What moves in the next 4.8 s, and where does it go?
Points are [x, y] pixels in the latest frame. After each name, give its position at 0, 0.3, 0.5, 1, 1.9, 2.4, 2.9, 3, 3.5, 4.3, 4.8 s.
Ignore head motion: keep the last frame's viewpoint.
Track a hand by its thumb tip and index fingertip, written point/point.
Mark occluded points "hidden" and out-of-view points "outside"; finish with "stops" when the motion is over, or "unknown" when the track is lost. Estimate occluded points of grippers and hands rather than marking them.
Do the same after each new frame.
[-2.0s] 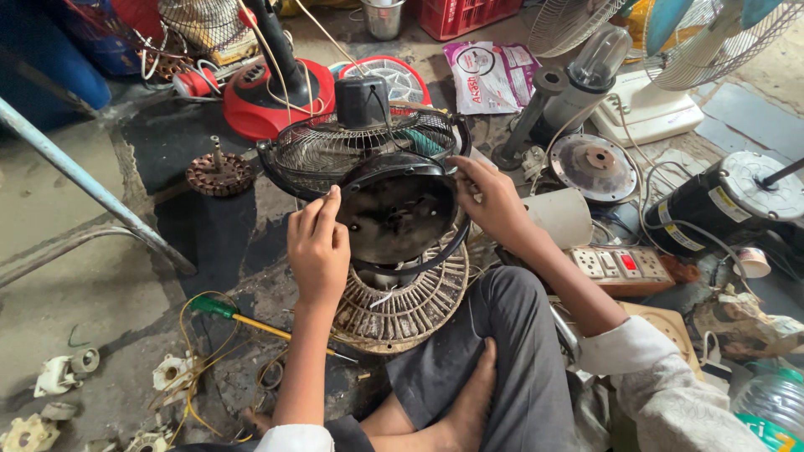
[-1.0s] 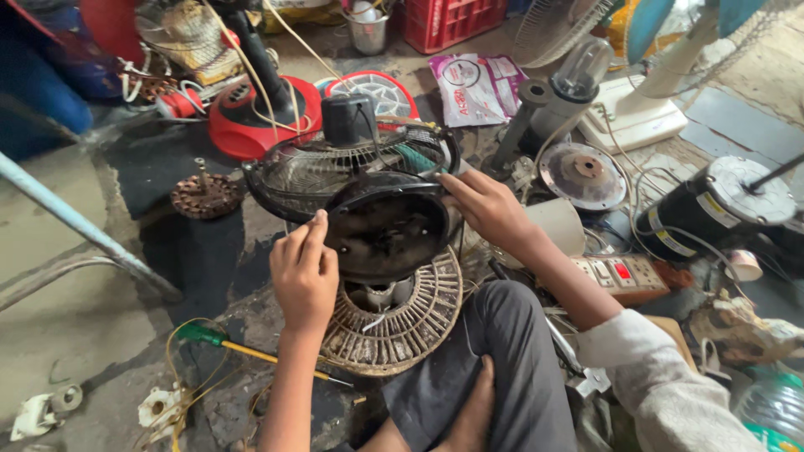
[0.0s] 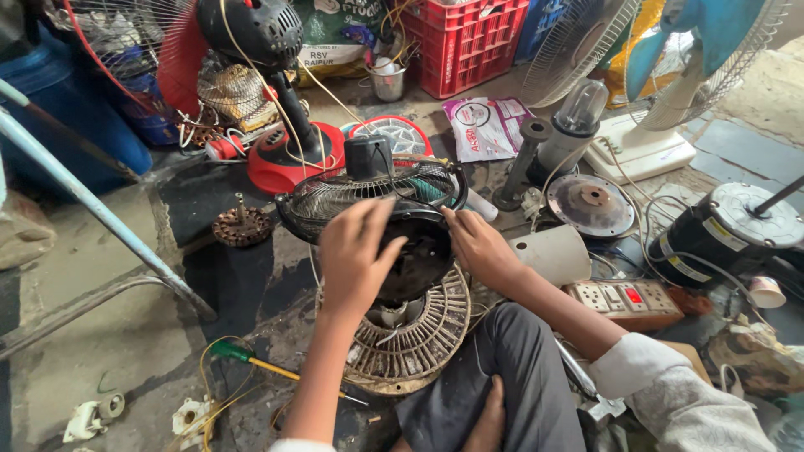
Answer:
black table fan with round base: [397, 229] [403, 252] [408, 239] [414, 237] [405, 236] [397, 233] stops
left hand: [395, 243]/[380, 211] [420, 226]/[426, 209] [422, 221]/[424, 206] [427, 217]/[425, 202] [426, 210]/[424, 198] [425, 225]/[430, 207] [429, 225]/[430, 207] [429, 224]/[430, 206] [429, 231]/[436, 211] [365, 240]/[377, 214] [344, 273]/[338, 253]
right hand: [452, 240]/[443, 206] [452, 238]/[446, 210] [450, 228]/[448, 210] [445, 216]/[448, 206] [443, 214]/[446, 202] [450, 222]/[441, 205] [454, 228]/[455, 216] [455, 229]/[457, 218] [457, 232]/[459, 223] [458, 249]/[458, 239] [470, 253]/[469, 245]

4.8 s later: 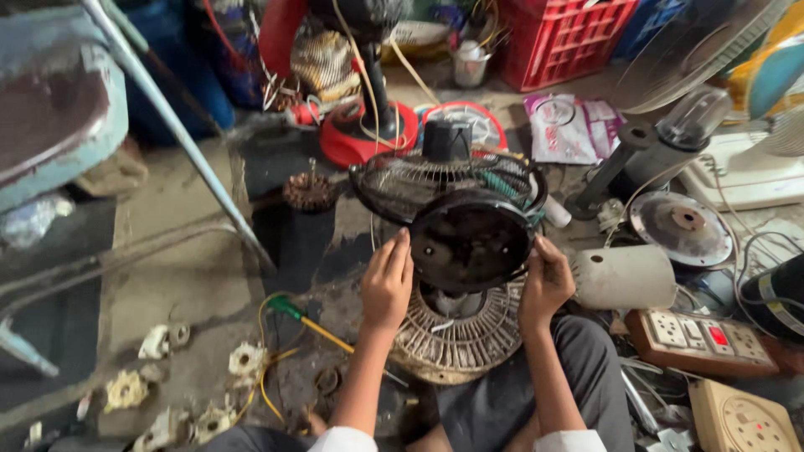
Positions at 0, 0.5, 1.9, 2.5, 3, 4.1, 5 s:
left hand: [408, 250]/[406, 229] [407, 270]/[402, 262] [408, 261]/[404, 252] [411, 274]/[405, 262] [413, 269]/[405, 265] [418, 258]/[407, 258] [416, 248]/[407, 233]
right hand: [537, 253]/[538, 244] [530, 266]/[537, 264] [534, 267]/[539, 262] [530, 267]/[535, 262] [526, 266]/[531, 262] [536, 268]/[542, 263] [528, 256]/[532, 251]

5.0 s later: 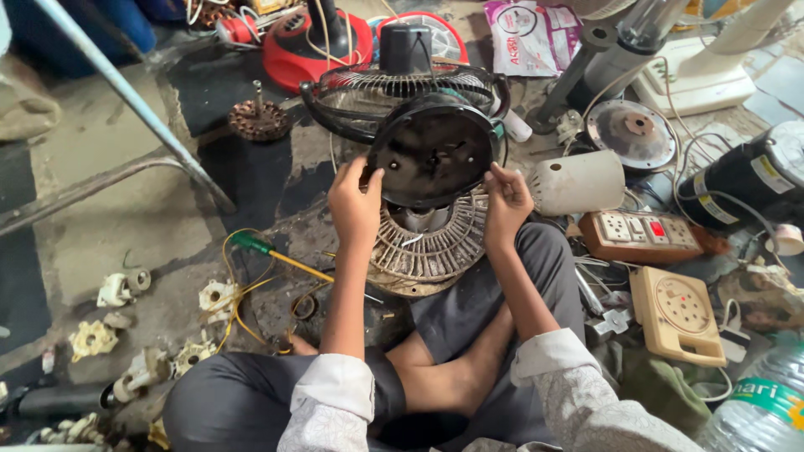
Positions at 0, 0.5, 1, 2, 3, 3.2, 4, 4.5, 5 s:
black table fan with round base: [427, 136] [427, 134] [431, 137] [411, 140] [405, 146] [406, 146] [415, 140] stops
black rubber rim ring: [430, 205] [429, 206] [437, 208] [408, 212] [404, 216] [405, 215] [422, 207] stops
left hand: [378, 173]/[366, 158] [372, 189]/[368, 182] [382, 186]/[374, 186] [359, 176]/[349, 182] [351, 196]/[341, 186] [363, 200]/[350, 188] [360, 182]/[354, 182] [364, 185]/[354, 184] [366, 185]/[358, 183]
right hand: [490, 175]/[493, 169] [489, 179]/[493, 171] [494, 179]/[497, 173] [470, 183]/[475, 175] [468, 190]/[471, 182] [469, 189]/[473, 183] [481, 177]/[490, 168] stops

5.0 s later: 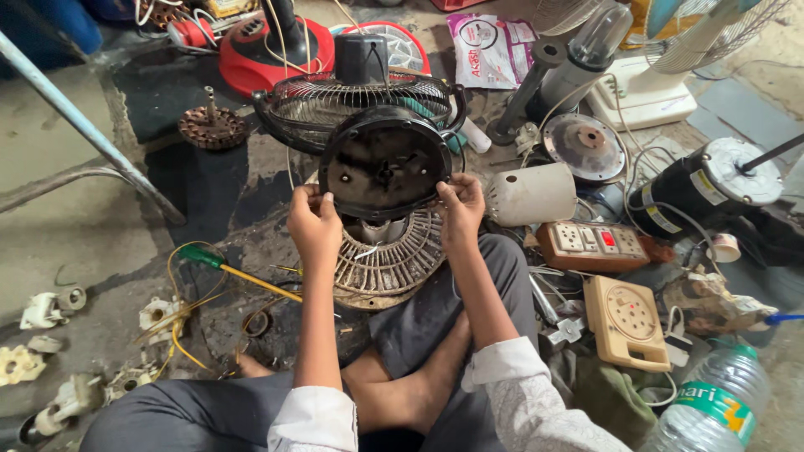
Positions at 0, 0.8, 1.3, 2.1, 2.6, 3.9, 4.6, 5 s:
black table fan with round base: [379, 143] [375, 148] [375, 145] [380, 134] [384, 106] [370, 129] [382, 155] [393, 160]
black rubber rim ring: [384, 216] [376, 222] [369, 216] [383, 205] [391, 184] [380, 206] [394, 231] [406, 236]
left hand: [329, 195]/[321, 193] [339, 205]/[318, 194] [338, 204]/[318, 193] [343, 193]/[332, 191] [336, 172]/[326, 169] [382, 200]/[357, 201] [382, 227]/[366, 229] [395, 235]/[378, 238]
right hand: [442, 184]/[452, 179] [431, 191]/[445, 192] [413, 199]/[439, 181] [413, 187]/[417, 179] [431, 171]/[428, 160] [406, 195]/[411, 187] [414, 218]/[422, 200] [423, 227]/[432, 208]

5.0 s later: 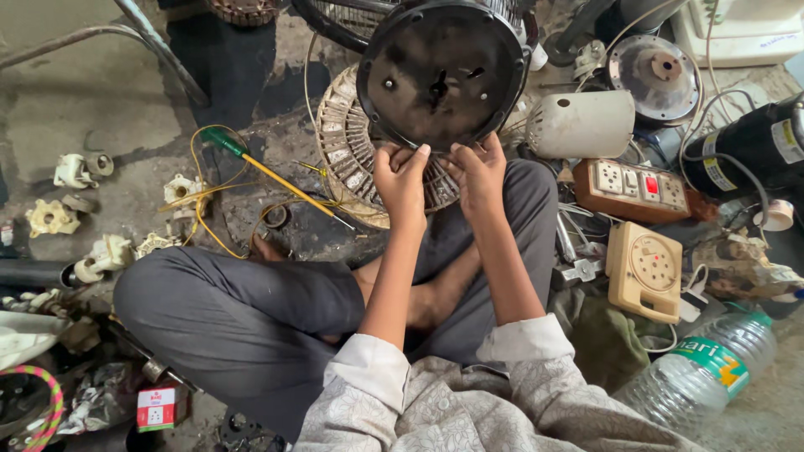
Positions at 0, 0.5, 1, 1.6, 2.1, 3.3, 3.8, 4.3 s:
black table fan with round base: [436, 63] [434, 60] [432, 63] [440, 66] [477, 66] [524, 80] [470, 72] [459, 85]
black rubber rim ring: [436, 152] [436, 147] [435, 150] [439, 154] [469, 159] [503, 163] [470, 160] [451, 165]
left hand: [426, 149]/[407, 150] [428, 147]/[407, 140] [433, 145]/[404, 140] [438, 148]/[409, 146] [461, 153]/[432, 147] [483, 154]/[450, 144] [439, 158]/[414, 145] [421, 169]/[401, 152]
right hand: [456, 146]/[469, 126] [454, 146]/[471, 140] [452, 149]/[466, 142] [466, 151]/[471, 146] [502, 145]/[509, 149] [528, 154]/[536, 145] [490, 156]/[503, 129] [479, 171]/[491, 166]

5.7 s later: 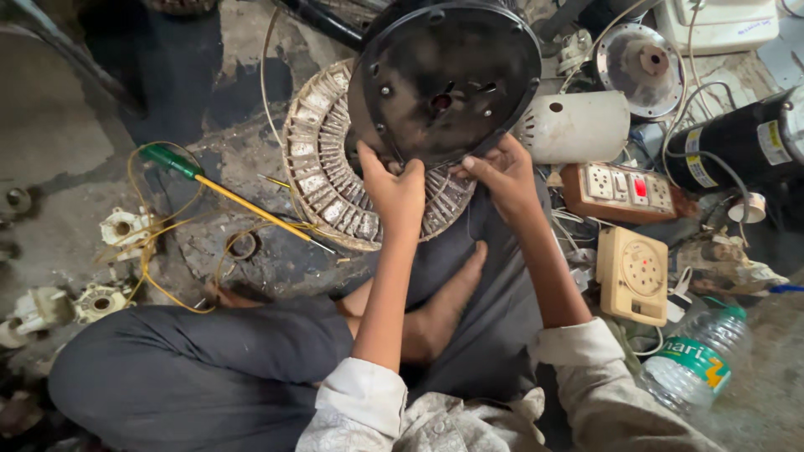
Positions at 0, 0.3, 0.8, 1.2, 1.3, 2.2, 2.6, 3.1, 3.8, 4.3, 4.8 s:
black table fan with round base: [442, 73] [440, 71] [469, 77] [458, 71] [446, 63] [372, 50] [364, 55] [377, 36] [441, 71] [434, 65] [426, 62]
black rubber rim ring: [440, 161] [439, 160] [459, 167] [450, 165] [450, 162] [390, 162] [383, 158] [396, 140] [440, 161] stops
left hand: [415, 159]/[372, 130] [418, 161]/[370, 134] [430, 164]/[403, 143] [428, 166]/[394, 151] [425, 167]/[388, 154] [374, 166]/[351, 148] [362, 164]/[346, 144] [383, 141]/[361, 138] [433, 168]/[394, 150] [429, 159]/[394, 147] [430, 164]/[389, 139]
right hand: [469, 163]/[473, 136] [470, 149]/[476, 134] [486, 156]/[491, 165] [484, 159]/[490, 154] [481, 153]/[487, 143] [430, 154]/[429, 119] [414, 150]/[421, 113] [429, 133]/[428, 129] [455, 162]/[467, 159] [452, 149]/[457, 142] [451, 159]/[452, 148]

